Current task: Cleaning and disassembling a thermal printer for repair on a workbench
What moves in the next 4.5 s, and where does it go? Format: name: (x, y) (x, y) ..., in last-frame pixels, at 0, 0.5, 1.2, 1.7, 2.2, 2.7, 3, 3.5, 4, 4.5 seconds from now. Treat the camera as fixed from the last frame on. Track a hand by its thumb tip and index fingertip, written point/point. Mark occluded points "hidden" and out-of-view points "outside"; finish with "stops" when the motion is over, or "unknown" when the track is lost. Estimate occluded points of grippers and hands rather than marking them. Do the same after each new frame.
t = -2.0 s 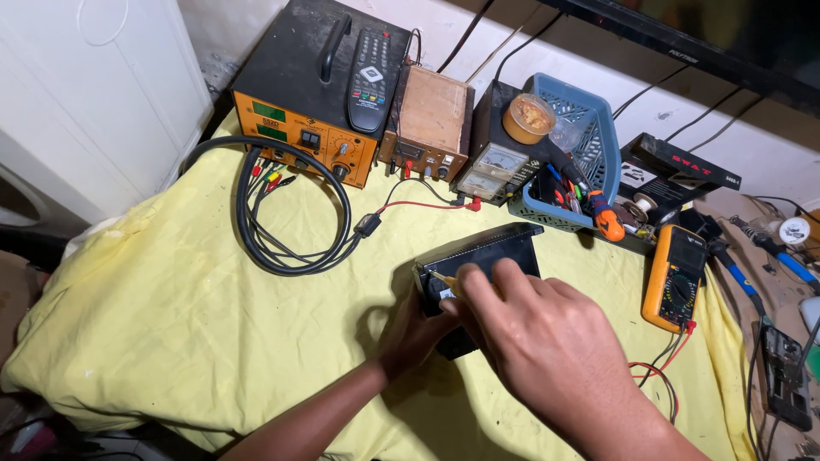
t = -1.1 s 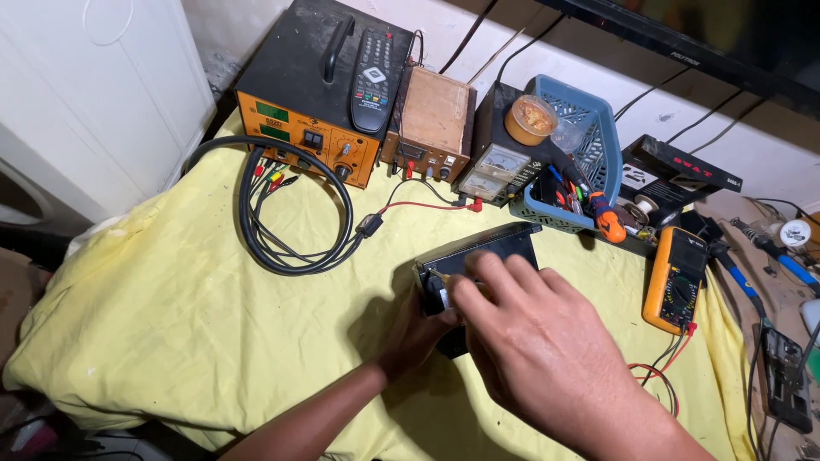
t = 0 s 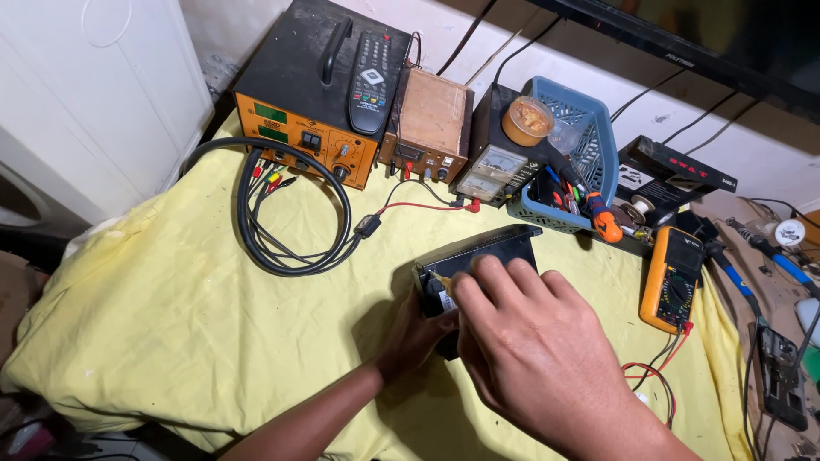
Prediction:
black thermal printer: (474, 271) (476, 273) (473, 273) (477, 275) (483, 280) (481, 279) (477, 276) (484, 295) stops
yellow-handled screwdriver: (448, 283) (455, 286) (450, 283) (458, 288) (459, 288) (459, 288) (458, 284) (710, 330) (731, 431) (643, 372)
left hand: (467, 311)/(452, 295) (467, 312)/(463, 296) (471, 307)/(460, 306) (470, 309)/(466, 283) (467, 318)/(460, 287) (466, 314)/(466, 297) (463, 313)/(463, 285) (465, 311)/(463, 302) (462, 310)/(457, 296) (459, 307)/(452, 280)
right hand: (460, 313)/(473, 306) (478, 313)/(466, 291) (479, 326)/(470, 306) (447, 305)/(491, 307) (455, 313)/(460, 277) (484, 329)/(474, 329) (490, 325)/(472, 317) (722, 376)/(714, 355) (697, 406)/(689, 396) (620, 360)/(615, 356)

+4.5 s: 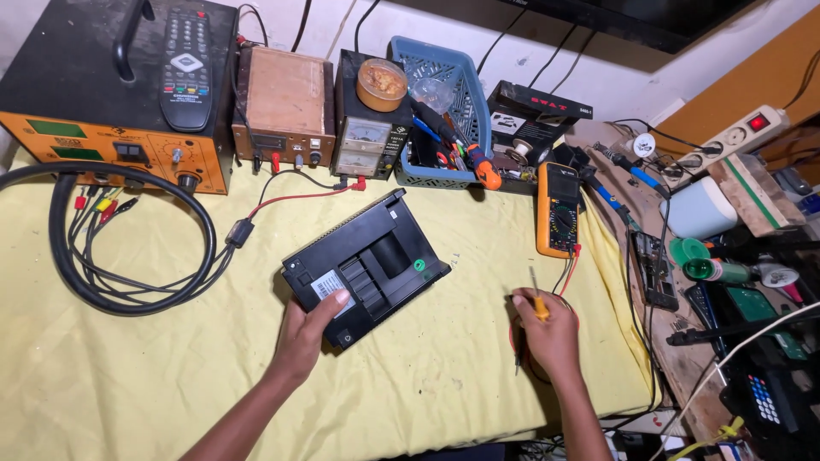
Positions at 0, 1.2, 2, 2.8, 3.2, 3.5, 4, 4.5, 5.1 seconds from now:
yellow-handled screwdriver: (539, 303) (457, 327) (377, 352) (367, 372) (363, 367) (364, 362) (407, 337) (404, 369) (404, 369)
right hand: (519, 298)/(516, 295) (418, 317)/(416, 319) (357, 349)/(365, 348) (353, 347)/(352, 338) (348, 349)/(352, 340) (348, 347)/(352, 344) (420, 371)/(407, 328) (421, 396)/(410, 364) (418, 395)/(410, 362)

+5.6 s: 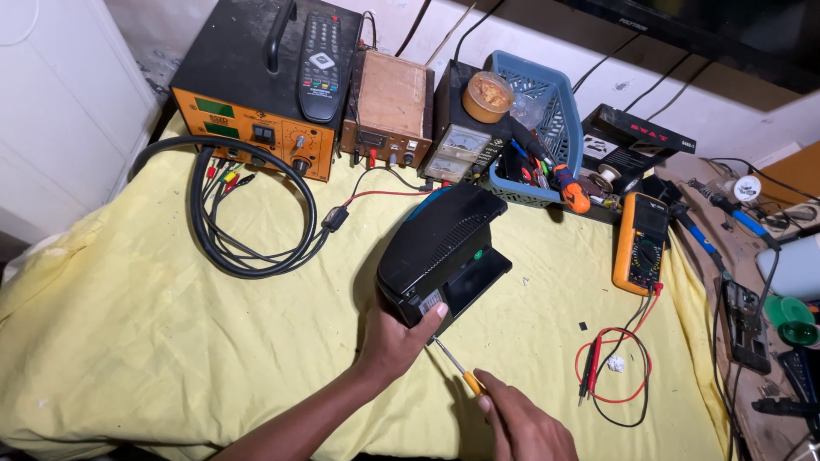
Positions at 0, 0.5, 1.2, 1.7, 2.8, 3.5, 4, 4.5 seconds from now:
right hand: (488, 399)/(477, 373) (482, 393)/(462, 390) (477, 393)/(468, 383) (463, 406)/(467, 390) (463, 399)/(465, 377) (456, 406)/(457, 382) (467, 399)/(465, 377) (467, 393)/(449, 388)

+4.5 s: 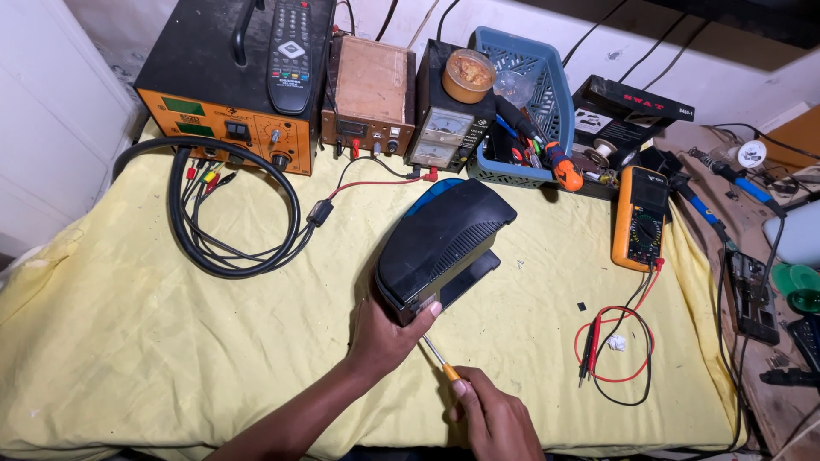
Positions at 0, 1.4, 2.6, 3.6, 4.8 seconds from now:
black thermal printer: (442, 250) (436, 252) (432, 260) (434, 266) (437, 267)
yellow-handled screwdriver: (450, 371) (457, 374) (555, 256) (512, 257) (510, 259)
left hand: (437, 302)/(400, 258) (432, 297)/(404, 256) (411, 288)/(396, 255) (423, 290)/(418, 266) (427, 294)/(411, 255)
right hand: (462, 382)/(445, 377) (465, 393)/(459, 371) (534, 257)/(532, 255) (485, 272)/(491, 269) (484, 261)/(498, 277)

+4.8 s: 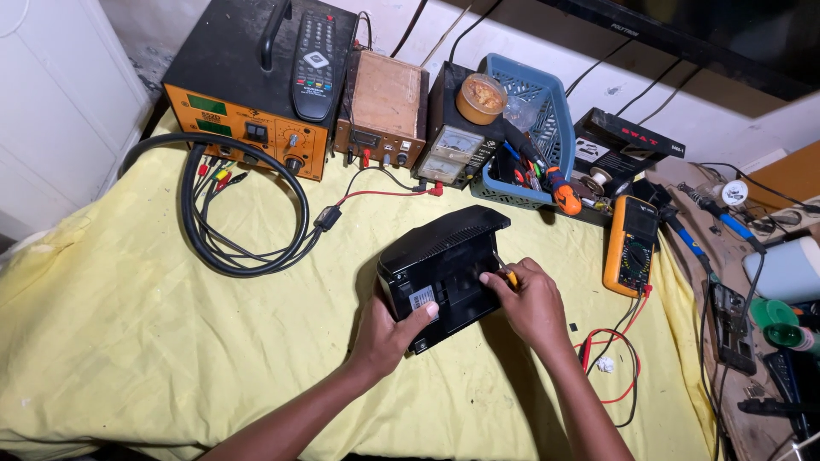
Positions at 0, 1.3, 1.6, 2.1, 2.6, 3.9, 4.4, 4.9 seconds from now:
yellow-handled screwdriver: (510, 275) (519, 305) (519, 305) (520, 310) stops
left hand: (433, 304)/(418, 264) (433, 305)/(422, 278) (434, 307)/(416, 271) (441, 314)/(418, 270) stops
right hand: (485, 276)/(497, 292) (531, 323)/(524, 305) (529, 324)/(523, 306) (535, 319)/(530, 322) (519, 342)/(530, 321) (521, 324)/(526, 323) stops

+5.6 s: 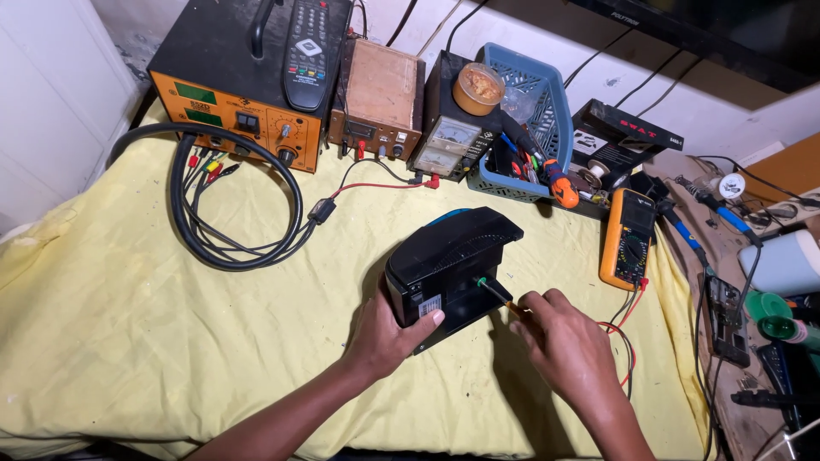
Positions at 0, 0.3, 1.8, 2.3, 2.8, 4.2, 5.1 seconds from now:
black thermal printer: (451, 277) (452, 277) (446, 273) (436, 265) (434, 264) (437, 270) (435, 277)
yellow-handled screwdriver: (512, 306) (515, 310) (546, 295) hidden hidden (550, 253) (495, 223)
left hand: (438, 312)/(410, 265) (439, 313)/(409, 267) (432, 303)/(416, 268) (418, 289)/(417, 276) (416, 287)/(412, 264) (409, 291)/(403, 275) (406, 294)/(398, 264)
right hand: (517, 322)/(529, 316) (512, 336)/(521, 315) (546, 312)/(549, 303) unknown

